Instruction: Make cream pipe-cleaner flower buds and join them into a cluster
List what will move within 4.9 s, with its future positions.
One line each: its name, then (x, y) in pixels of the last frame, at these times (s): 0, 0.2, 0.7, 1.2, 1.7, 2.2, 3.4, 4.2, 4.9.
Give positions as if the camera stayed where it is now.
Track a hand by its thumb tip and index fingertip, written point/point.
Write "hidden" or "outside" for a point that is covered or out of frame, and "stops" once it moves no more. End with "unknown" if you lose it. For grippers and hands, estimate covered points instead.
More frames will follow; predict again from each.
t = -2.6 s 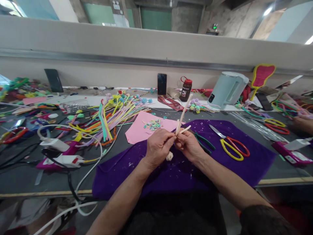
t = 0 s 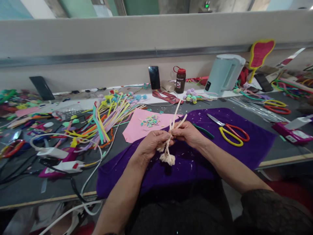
cream pipe-cleaner flower bud cluster: (169, 139) (168, 140) (170, 138) (168, 138) (162, 137) (164, 137) (168, 129) (168, 130) (164, 134)
left hand: (172, 136)/(172, 139) (171, 137)/(173, 139) (171, 133)/(172, 136) (171, 136)/(171, 139) (166, 134)/(166, 137) (167, 134)/(166, 137) (168, 132)/(168, 134) stops

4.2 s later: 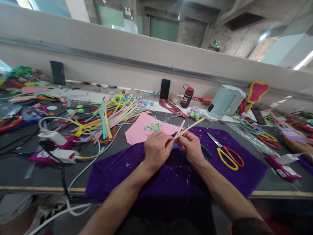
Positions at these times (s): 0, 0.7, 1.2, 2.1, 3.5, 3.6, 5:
cream pipe-cleaner flower bud cluster: (175, 138) (171, 142) (172, 141) (172, 147) (176, 154) stops
left hand: (173, 141)/(174, 143) (174, 140)/(174, 141) (174, 140)/(174, 143) (176, 145)/(175, 148) (179, 152)/(179, 154) (180, 155)/(180, 156) (181, 152)/(179, 155)
right hand: (179, 138)/(178, 139) (180, 137)/(180, 139) (179, 139)/(179, 140) (177, 145)/(178, 145) (181, 149)/(181, 149) stops

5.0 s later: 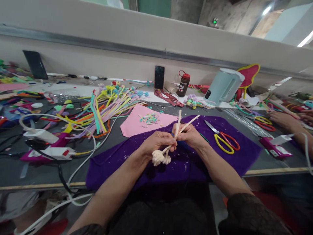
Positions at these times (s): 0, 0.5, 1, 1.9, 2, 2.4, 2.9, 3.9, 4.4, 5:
cream pipe-cleaner flower bud cluster: (172, 144) (172, 135) (170, 135) (170, 136) (170, 136) (171, 144) (172, 140) (175, 142) (177, 137) (173, 133)
left hand: (176, 141)/(176, 145) (175, 136)/(173, 136) (171, 134)/(172, 137) (174, 135)/(173, 136) (173, 135)/(173, 137) (176, 139)/(176, 143) (178, 138)/(174, 138) (178, 143)/(178, 146) (173, 132)/(178, 135) (175, 137)/(174, 136)
right hand: (177, 139)/(178, 137) (173, 132)/(176, 133) (173, 134)/(175, 133) (174, 134)/(175, 133) (174, 135)/(175, 133) (178, 139)/(177, 137) (175, 135)/(177, 134) (178, 141)/(177, 138) (180, 131)/(180, 132) (174, 132)/(176, 133)

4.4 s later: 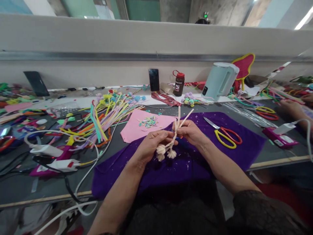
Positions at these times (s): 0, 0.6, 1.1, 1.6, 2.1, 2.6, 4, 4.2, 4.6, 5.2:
cream pipe-cleaner flower bud cluster: (174, 138) (170, 135) (168, 136) (167, 146) (169, 140) (168, 144) (172, 143) (172, 143) (170, 143) (171, 149)
left hand: (169, 134)/(175, 136) (172, 138)/(171, 138) (169, 137)/(170, 138) (173, 141)/(172, 142) (174, 139)/(171, 140) (173, 138)/(173, 141) (173, 138)/(176, 142) (174, 137)/(174, 140) (172, 139)/(172, 142) (175, 144)/(176, 148)
right hand: (176, 132)/(177, 133) (171, 133)/(173, 134) (170, 134)/(171, 134) (174, 139)/(173, 138) (172, 135)/(174, 135) (173, 137)/(172, 135) (174, 138)/(175, 137) (173, 136)/(175, 136) (172, 137)/(174, 136) (176, 142)/(174, 140)

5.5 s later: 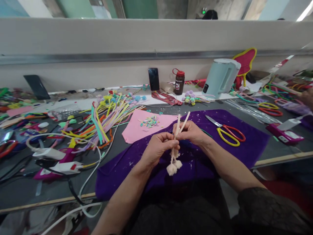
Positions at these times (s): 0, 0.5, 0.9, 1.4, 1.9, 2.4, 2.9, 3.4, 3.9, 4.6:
cream pipe-cleaner flower bud cluster: (174, 144) (173, 150) (174, 142) (172, 144) (174, 146) (174, 145) (174, 144) (174, 148) (177, 146) (175, 153)
left hand: (178, 141)/(177, 143) (178, 142)/(178, 146) (178, 141)/(177, 142) (177, 139)/(176, 143) (178, 142)/(179, 146) (177, 140)/(178, 145) (178, 139)/(178, 142) (178, 142)/(177, 146) (180, 143)/(180, 143) (181, 146)/(182, 150)
right hand: (176, 138)/(176, 137) (179, 142)/(178, 139) (176, 137)/(178, 136) (176, 137)/(175, 135) (178, 140)/(177, 138) (177, 139)/(177, 138) (176, 137)/(177, 136) (178, 142)/(175, 137) (179, 140)/(179, 138) (182, 146)/(178, 143)

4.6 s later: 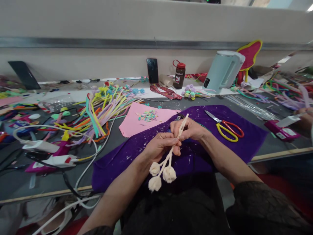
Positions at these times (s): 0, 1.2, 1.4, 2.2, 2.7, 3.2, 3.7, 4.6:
cream pipe-cleaner flower bud cluster: (173, 148) (176, 145) (176, 141) (175, 148) (171, 145) (172, 147) (174, 144) (175, 147)
left hand: (180, 141)/(181, 145) (179, 139)/(181, 143) (179, 139)/(177, 137) (179, 139)/(181, 144) (177, 136)/(175, 141) (177, 137)/(179, 143) (179, 138)/(179, 140) (179, 141)/(180, 147)
right hand: (181, 141)/(177, 137) (179, 136)/(177, 134) (176, 134)/(176, 132) (178, 136)/(178, 135) (175, 134)/(175, 133) (178, 135)/(176, 133) (177, 135)/(176, 133) (179, 138)/(176, 135)

